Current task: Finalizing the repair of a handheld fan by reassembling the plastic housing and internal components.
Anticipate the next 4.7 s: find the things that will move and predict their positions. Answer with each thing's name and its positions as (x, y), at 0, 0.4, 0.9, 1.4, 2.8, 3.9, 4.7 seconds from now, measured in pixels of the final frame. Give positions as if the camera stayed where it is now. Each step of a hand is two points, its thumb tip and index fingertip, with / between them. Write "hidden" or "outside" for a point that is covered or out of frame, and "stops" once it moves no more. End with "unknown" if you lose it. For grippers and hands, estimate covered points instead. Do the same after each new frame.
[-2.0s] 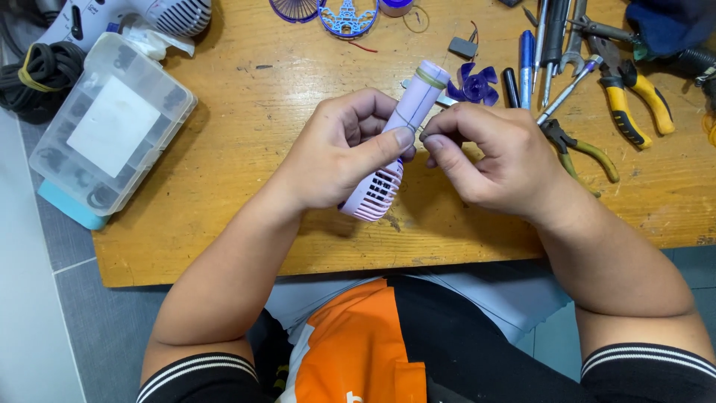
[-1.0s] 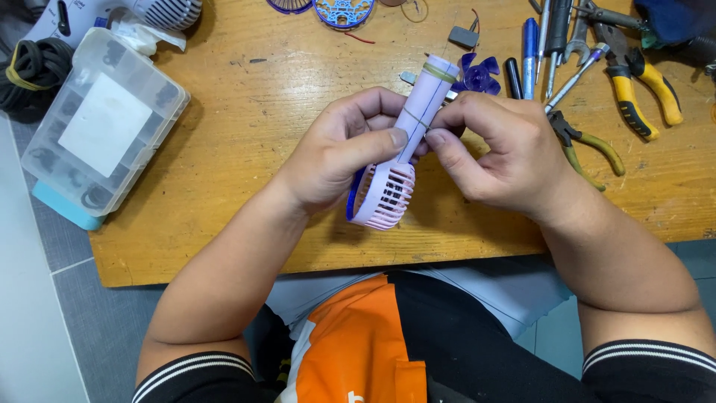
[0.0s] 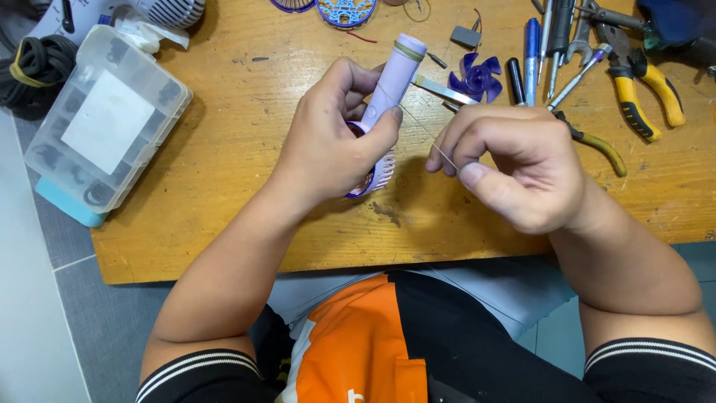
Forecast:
lilac handheld fan housing: (383, 112) (386, 115) (369, 101) (372, 112) (397, 202) (389, 156) (392, 223)
thin rubber band: (418, 125) (416, 124) (416, 115) (414, 127) (412, 188) (410, 148) (403, 215)
left hand: (398, 116)/(382, 97) (394, 130)/(377, 99) (385, 114)/(364, 90) (389, 120)/(367, 101) (408, 209)/(419, 190) (401, 162)/(401, 144) (398, 243)/(414, 218)
right hand: (462, 159)/(455, 174) (440, 160)/(445, 171) (452, 155)/(470, 170) (460, 165)/(511, 193) (445, 159)/(462, 181) (433, 177)/(432, 183) (546, 138)/(455, 63)

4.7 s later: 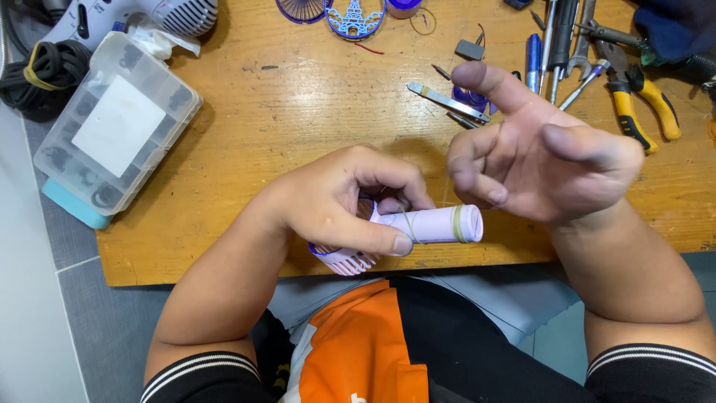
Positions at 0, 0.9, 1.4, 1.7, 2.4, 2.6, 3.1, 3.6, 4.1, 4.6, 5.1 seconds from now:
lilac handheld fan housing: (401, 227) (389, 146) (379, 160) (394, 210) (405, 149) (405, 156) (399, 179) (381, 170) (393, 195) (397, 210) (406, 178)
thin rubber band: (412, 219) (413, 139) (421, 151) (420, 191) (421, 144) (421, 143) (435, 183) (407, 171) (394, 196) (429, 196) (438, 169)
left hand: (407, 246)/(421, 222) (392, 140)/(400, 122) (373, 156)/(393, 140) (408, 223)/(420, 204) (421, 153)/(410, 141) (420, 151)/(417, 139) (401, 167)/(415, 153) (373, 155)/(395, 140) (389, 206)/(412, 177) (420, 230)/(422, 205) (429, 184)/(444, 144)
right hand: (553, 147)/(464, 75) (468, 159)/(472, 142) (523, 116)/(500, 91) (616, 124)/(491, 40) (437, 215)/(451, 193) (440, 172)/(455, 147) (483, 280)/(493, 232) (439, 204)/(454, 176) (504, 139)/(483, 117) (653, 227)/(475, 83) (485, 248)/(464, 234)

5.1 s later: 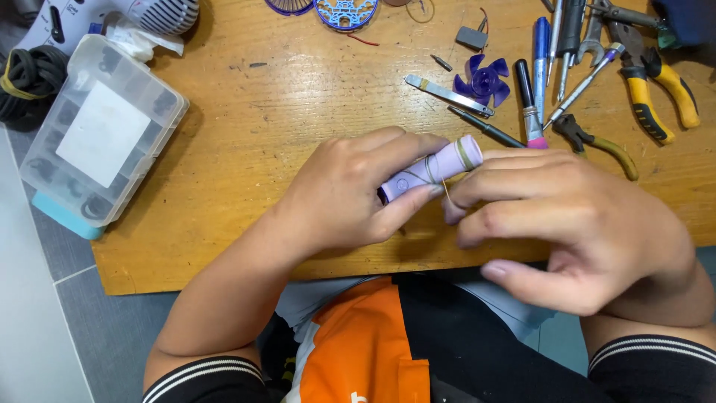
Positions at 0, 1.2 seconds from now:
lilac handheld fan housing: (403, 186) (391, 158)
thin rubber band: (436, 179) (403, 131)
left hand: (428, 191)/(443, 148) (397, 141)/(412, 95)
right hand: (489, 266)/(465, 248) (441, 182)/(455, 155)

